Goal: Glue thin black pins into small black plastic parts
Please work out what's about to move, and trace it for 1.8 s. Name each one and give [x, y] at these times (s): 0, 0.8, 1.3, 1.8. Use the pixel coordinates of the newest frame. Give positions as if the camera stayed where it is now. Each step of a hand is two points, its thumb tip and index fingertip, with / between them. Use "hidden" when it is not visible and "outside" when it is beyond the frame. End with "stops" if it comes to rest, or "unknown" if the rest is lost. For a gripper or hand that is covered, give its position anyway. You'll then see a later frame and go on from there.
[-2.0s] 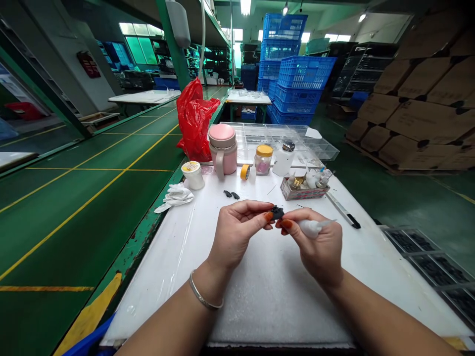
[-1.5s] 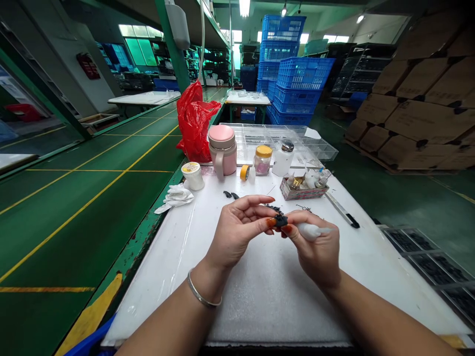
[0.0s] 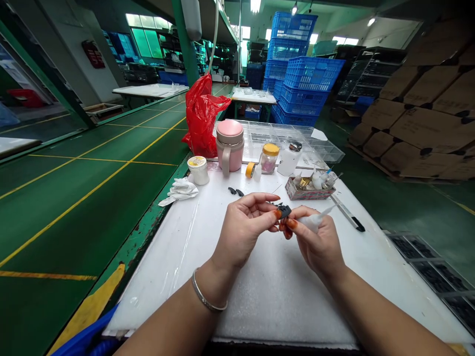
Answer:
white glue bottle with nozzle: [312, 222] [309, 223] [308, 229] [317, 231]
left hand: [284, 214]/[280, 200] [287, 210]/[286, 205] [282, 205]/[281, 209] [285, 209]/[285, 207]

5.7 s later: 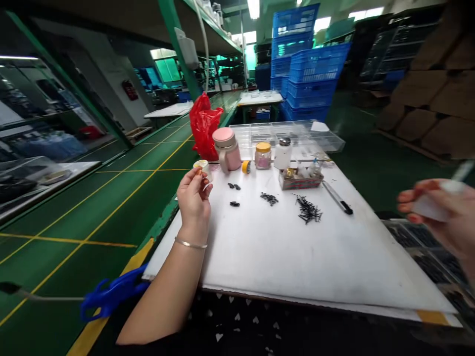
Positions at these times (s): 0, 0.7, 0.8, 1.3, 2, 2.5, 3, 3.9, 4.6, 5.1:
white glue bottle with nozzle: hidden [310, 181] [308, 183] [288, 184] [305, 203] [302, 203] [297, 185] [277, 200] [272, 203] [285, 183]
small black plastic part: [235, 204] [247, 204] [255, 201] [243, 188] [244, 185] [245, 186] [246, 188] [255, 194] [258, 197] [254, 194]
left hand: [208, 173]/[205, 169] [246, 206]/[246, 204] [257, 205]/[256, 201] [247, 193]/[249, 187] [247, 189]/[247, 185] [247, 190]/[247, 186] [250, 192]/[250, 188] [257, 200]/[258, 194] [260, 203]/[261, 197] [256, 198]/[258, 193]

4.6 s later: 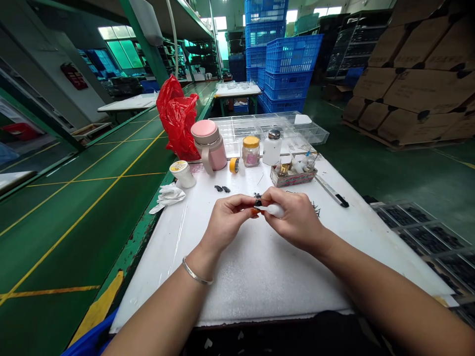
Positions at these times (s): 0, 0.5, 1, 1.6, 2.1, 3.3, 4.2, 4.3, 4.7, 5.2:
white glue bottle with nozzle: [274, 210] [288, 185] [299, 184] [290, 189] [291, 190] [276, 196] [275, 207] [276, 207] [277, 200] [278, 203]
left hand: [261, 211]/[261, 204] [255, 206]/[256, 198] [258, 208]/[256, 202] [259, 210]/[258, 205] [259, 210]/[257, 205] [256, 208]/[253, 202] [261, 211]/[256, 206] [261, 212]/[257, 206] [257, 207]/[255, 205] [255, 203]/[254, 203]
right hand: [267, 211]/[265, 211] [272, 187]/[272, 180] [282, 191]/[292, 183] [278, 194]/[283, 190] [278, 193]/[283, 190] [259, 204]/[265, 203] [258, 208]/[264, 214] [260, 208]/[266, 214] [254, 207]/[261, 207] [264, 203]/[270, 204]

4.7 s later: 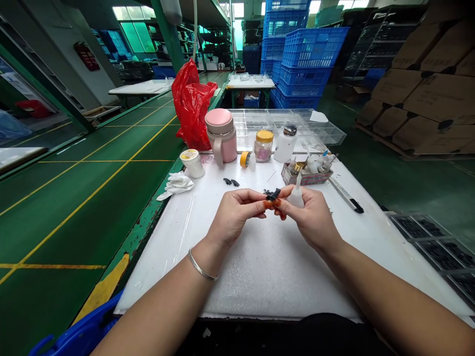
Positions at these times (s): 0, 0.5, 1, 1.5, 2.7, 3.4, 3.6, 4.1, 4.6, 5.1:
white glue bottle with nozzle: [295, 198] [295, 201] [299, 198] [320, 182] [317, 189] [307, 194] stops
small black plastic part: [274, 195] [278, 193] [280, 188] [302, 173] [298, 181] [283, 194] stops
left hand: [273, 203]/[270, 201] [270, 198]/[269, 199] [265, 191]/[261, 195] [268, 192]/[263, 196] [276, 194]/[270, 192] [273, 200]/[268, 196] [273, 203]/[269, 197] stops
right hand: [270, 202]/[276, 203] [280, 199]/[285, 201] [282, 196]/[284, 192] [304, 182]/[308, 174] [301, 188]/[303, 184] [284, 198]/[288, 199] [282, 198]/[287, 201] stops

